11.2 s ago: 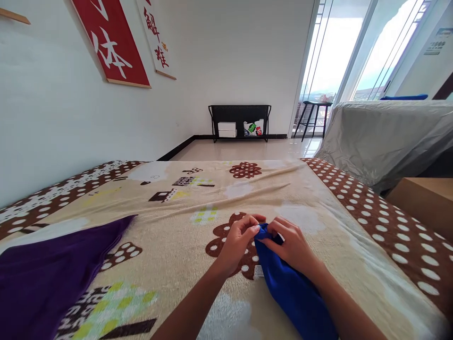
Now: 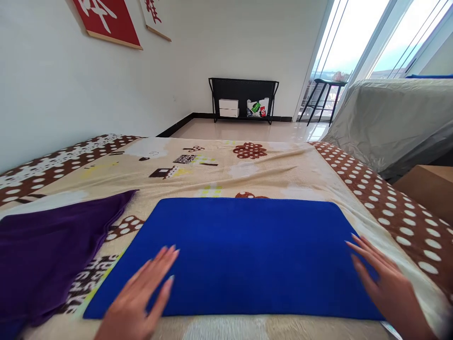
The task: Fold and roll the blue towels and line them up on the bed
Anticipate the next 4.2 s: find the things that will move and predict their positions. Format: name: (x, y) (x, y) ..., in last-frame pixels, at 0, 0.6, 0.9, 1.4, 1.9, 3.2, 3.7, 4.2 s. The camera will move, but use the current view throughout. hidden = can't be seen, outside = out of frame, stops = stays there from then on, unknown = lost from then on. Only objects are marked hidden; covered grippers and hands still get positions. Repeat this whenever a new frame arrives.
blue towel: (246, 253) (246, 253) (246, 253) (246, 253) (246, 253) (254, 258) (291, 205) (273, 170)

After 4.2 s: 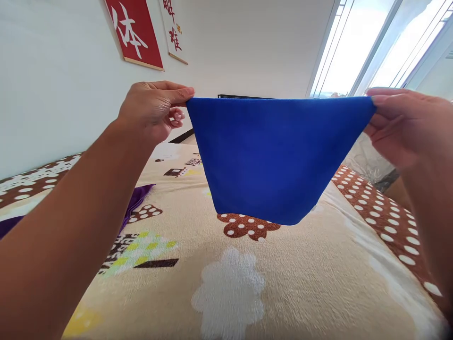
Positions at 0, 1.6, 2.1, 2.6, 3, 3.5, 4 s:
blue towel: (269, 159) hidden hidden (253, 237) stops

